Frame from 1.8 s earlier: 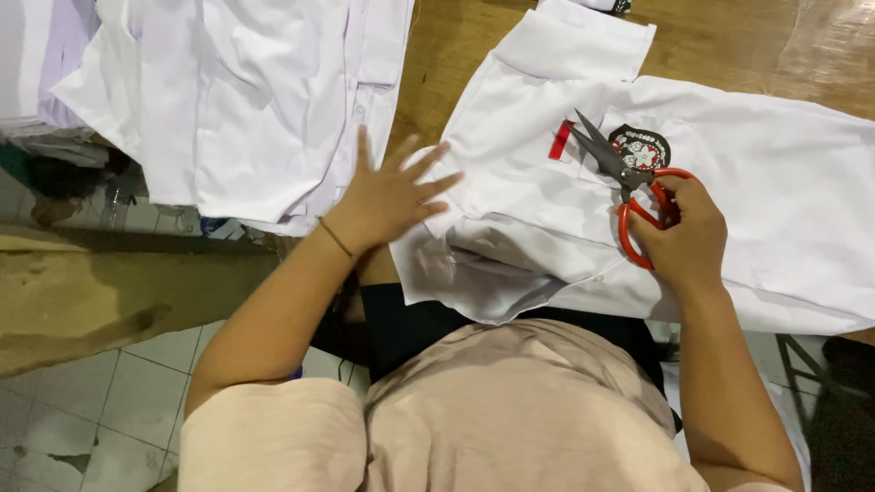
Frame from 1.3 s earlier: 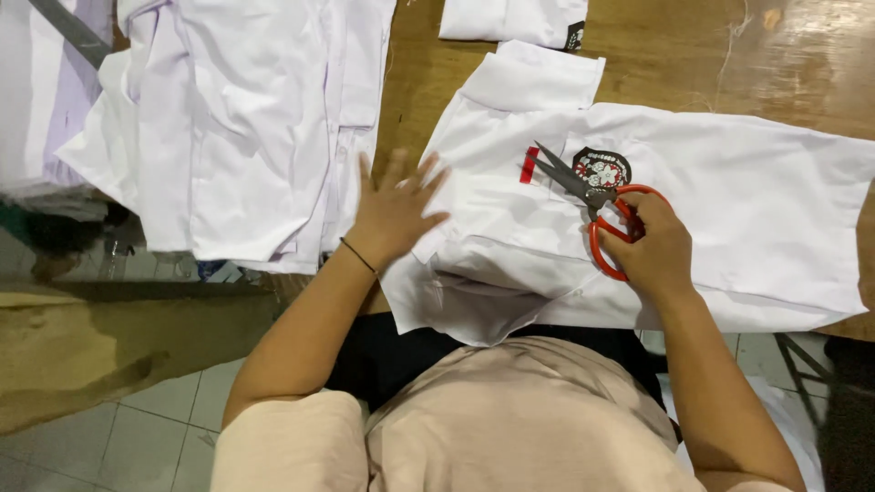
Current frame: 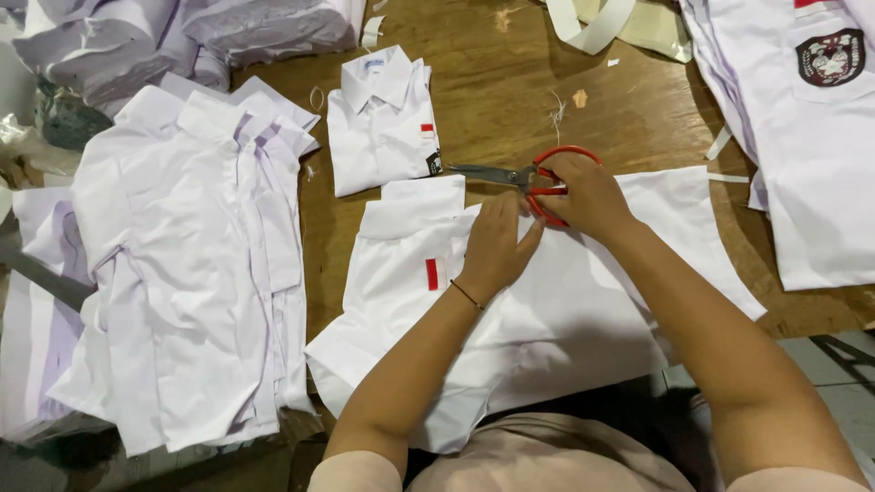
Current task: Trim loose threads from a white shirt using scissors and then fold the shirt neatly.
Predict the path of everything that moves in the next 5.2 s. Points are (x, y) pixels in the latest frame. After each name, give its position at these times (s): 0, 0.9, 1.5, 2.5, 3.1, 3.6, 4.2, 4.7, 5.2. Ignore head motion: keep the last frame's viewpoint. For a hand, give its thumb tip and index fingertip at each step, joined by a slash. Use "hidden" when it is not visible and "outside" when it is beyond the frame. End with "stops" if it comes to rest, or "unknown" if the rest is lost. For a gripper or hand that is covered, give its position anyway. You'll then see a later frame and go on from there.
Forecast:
red-handled scissors: (524, 179) (521, 139) stops
white shirt with badge and red flag patch: (536, 294) (534, 291) (530, 275) (502, 256) (495, 273) (493, 277) (499, 273) stops
left hand: (545, 222)/(528, 212) (425, 217)/(421, 197) (337, 204)/(336, 218) (456, 396)/(448, 366) (410, 427)/(405, 421) (330, 408)/(354, 379) (313, 351)/(294, 374) (333, 369)/(334, 333) (317, 340)/(305, 364)
right hand: (539, 201)/(541, 168) (575, 166)/(587, 155) (659, 142)/(662, 137) (512, 333)/(504, 318) (552, 315)/(593, 315) (613, 261)/(678, 275) (617, 255)/(675, 251) (684, 241)/(683, 233) (695, 225)/(692, 212)

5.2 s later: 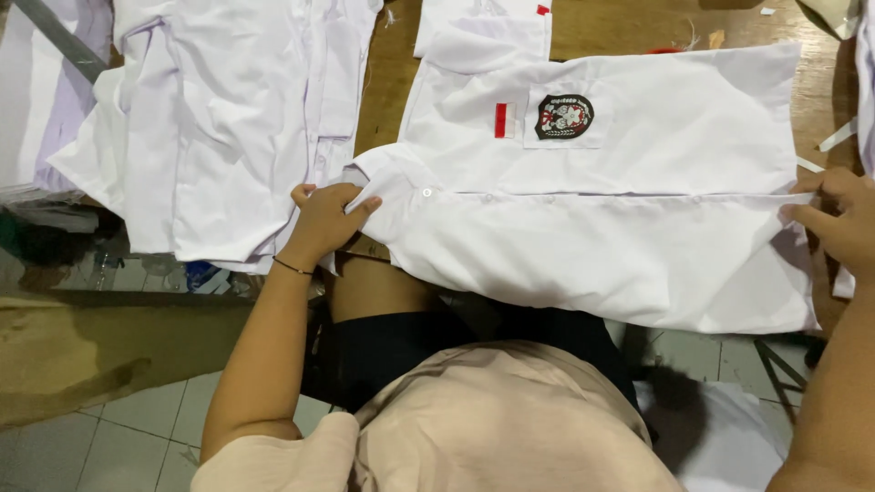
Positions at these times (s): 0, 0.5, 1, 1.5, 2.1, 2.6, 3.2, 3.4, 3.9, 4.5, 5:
white shirt with badge and red flag patch: (585, 184) (588, 180) (584, 182) (588, 179) (587, 178) (587, 176) (609, 179) (609, 184) (610, 187) (613, 190) (606, 188)
left hand: (375, 197)/(353, 218) (391, 185)/(369, 205) (390, 187)/(372, 186) (551, 251)/(560, 224) (513, 245)/(510, 213) (523, 239)/(521, 199) (568, 249)/(595, 205) (626, 281)/(634, 229) (635, 260)/(653, 217) (641, 202)/(634, 191) (747, 228)/(743, 200)
right hand: (786, 209)/(790, 194) (795, 189)/(791, 164) (767, 196)/(774, 180) (609, 217)/(615, 193) (588, 223)/(595, 199) (531, 264)/(526, 238) (601, 250)/(618, 204) (638, 262)/(647, 218) (823, 272)/(827, 270) (835, 313)/(838, 324) (819, 259)/(821, 265)

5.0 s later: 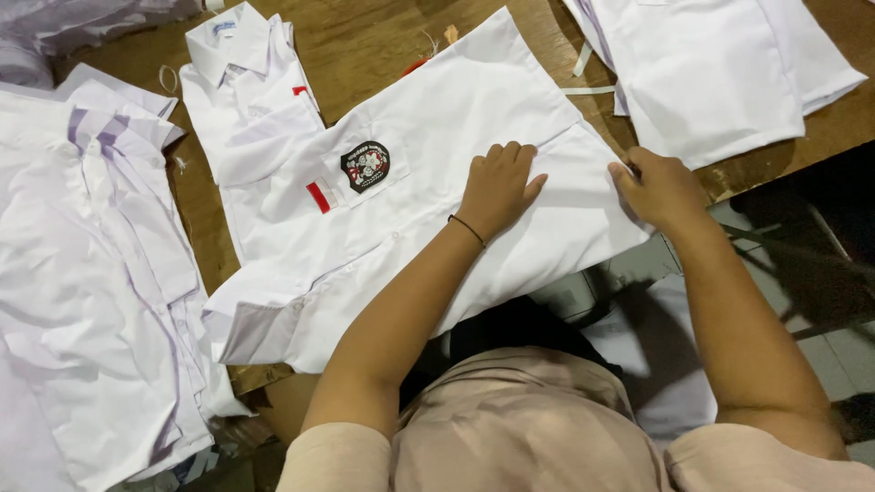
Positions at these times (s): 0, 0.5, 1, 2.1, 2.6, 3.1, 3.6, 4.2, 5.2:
white shirt with badge and red flag patch: (427, 205) (429, 201) (432, 199) (433, 185) (438, 191) (438, 188) (429, 204) (417, 205) (366, 248)
left hand: (544, 177)/(530, 156) (568, 144)/(550, 136) (571, 102)/(555, 104) (587, 122)/(577, 108) (597, 123)/(574, 99) (497, 163)/(487, 142) (474, 196)/(474, 188) (452, 234)/(454, 210) (237, 360)/(241, 358)
right hand: (612, 168)/(623, 169) (612, 157)/(624, 167) (608, 169)/(625, 166) (603, 152)/(624, 154) (651, 183)/(653, 163) (621, 157)/(622, 147) (574, 120)/(577, 107) (551, 116)/(549, 98) (314, 306)/(312, 302)

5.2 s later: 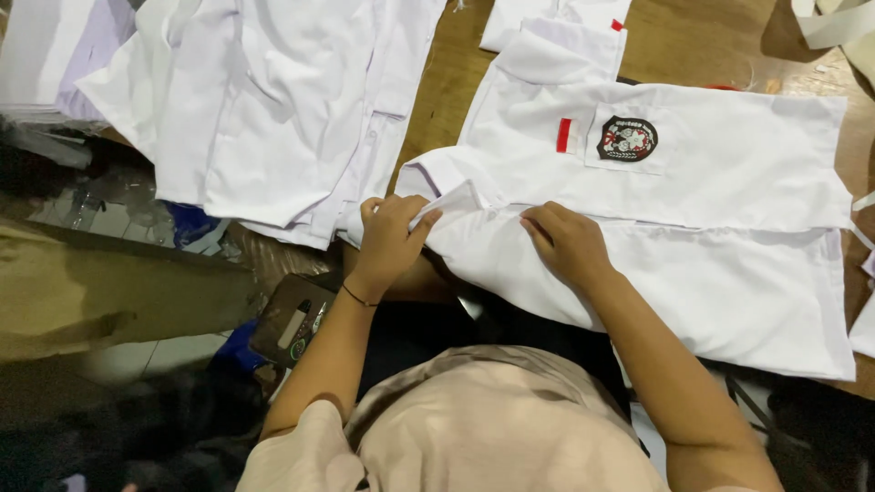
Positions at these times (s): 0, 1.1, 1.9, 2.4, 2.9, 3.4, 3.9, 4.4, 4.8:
white shirt with badge and red flag patch: (636, 216) (630, 213) (613, 211) (609, 206) (625, 205) (630, 206) stops
left hand: (440, 215)/(432, 214) (417, 164)/(427, 169) (478, 238)/(471, 189) (464, 230)/(466, 224) (468, 239)/(470, 233) (481, 242)/(474, 235) (491, 210)/(480, 195) (498, 205)/(488, 192) (501, 211)/(494, 200)
right hand: (525, 223)/(524, 217) (480, 234)/(476, 215) (496, 215)/(484, 209) (484, 215)/(482, 186) (491, 212)/(485, 191) (486, 203)/(485, 191) (503, 176)/(497, 169) (502, 206)/(505, 202) (512, 212)/(509, 209)

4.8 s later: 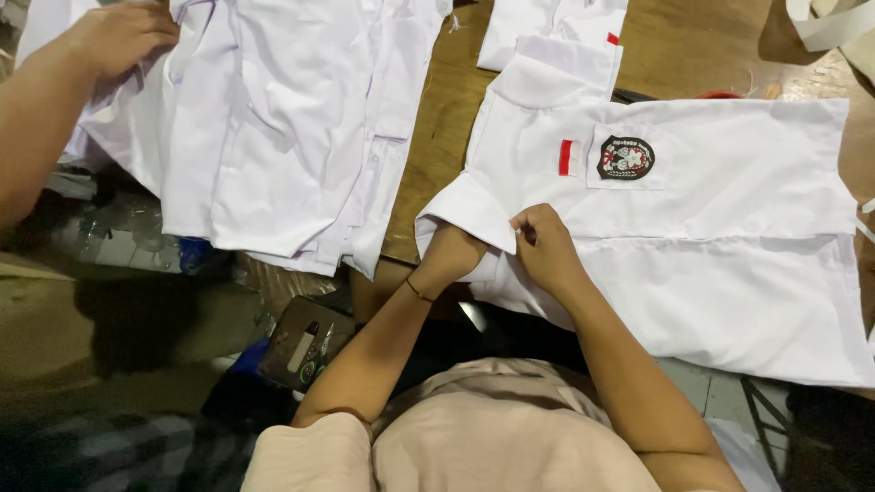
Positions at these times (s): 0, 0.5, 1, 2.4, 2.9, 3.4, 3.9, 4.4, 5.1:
left hand: (509, 232)/(501, 221) (497, 230)/(488, 218) (499, 232)/(490, 220) (486, 235)/(476, 231) (473, 256)/(468, 231) (485, 237)/(498, 215) (487, 232)/(498, 220) (490, 231)/(500, 217) (494, 225)/(510, 218)

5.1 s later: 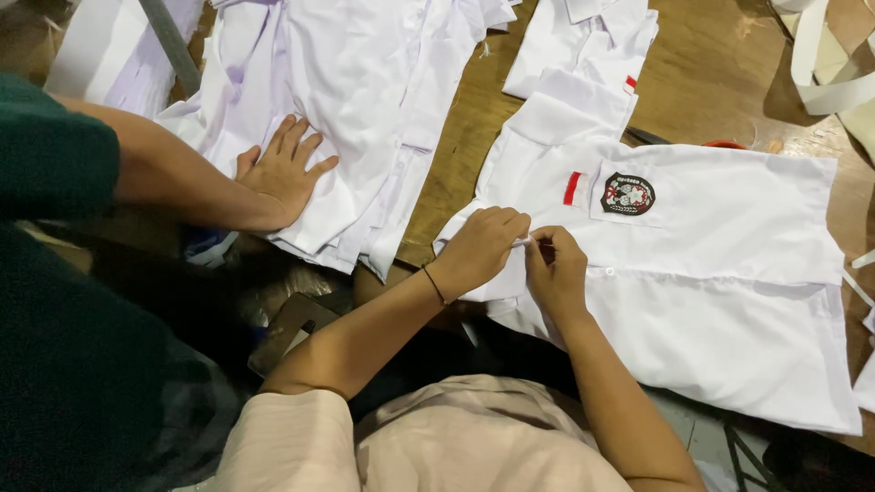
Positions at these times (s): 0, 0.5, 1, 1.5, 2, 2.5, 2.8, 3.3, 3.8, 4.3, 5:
white shirt with badge and red flag patch: (640, 268) (638, 264) (635, 263) (642, 258) (648, 265) (649, 267) (648, 268) (651, 271) (658, 265) (663, 263) (670, 261)
left hand: (506, 239)/(523, 233) (513, 241)/(530, 233) (512, 244)/(532, 235) (509, 242)/(531, 232) (474, 253)/(486, 252) (550, 297)/(562, 282) (551, 264)/(558, 257) (576, 254)/(569, 253) (583, 254)/(579, 247) stops
right hand: (527, 240)/(532, 241) (532, 240)/(536, 242) (535, 239)/(533, 242) (534, 238)/(527, 241) (544, 265)/(542, 252) (581, 266)/(581, 262) (584, 270)/(589, 267) (560, 278)/(567, 275) (575, 265)/(583, 261) (580, 262)/(587, 261) (586, 260)/(590, 260)

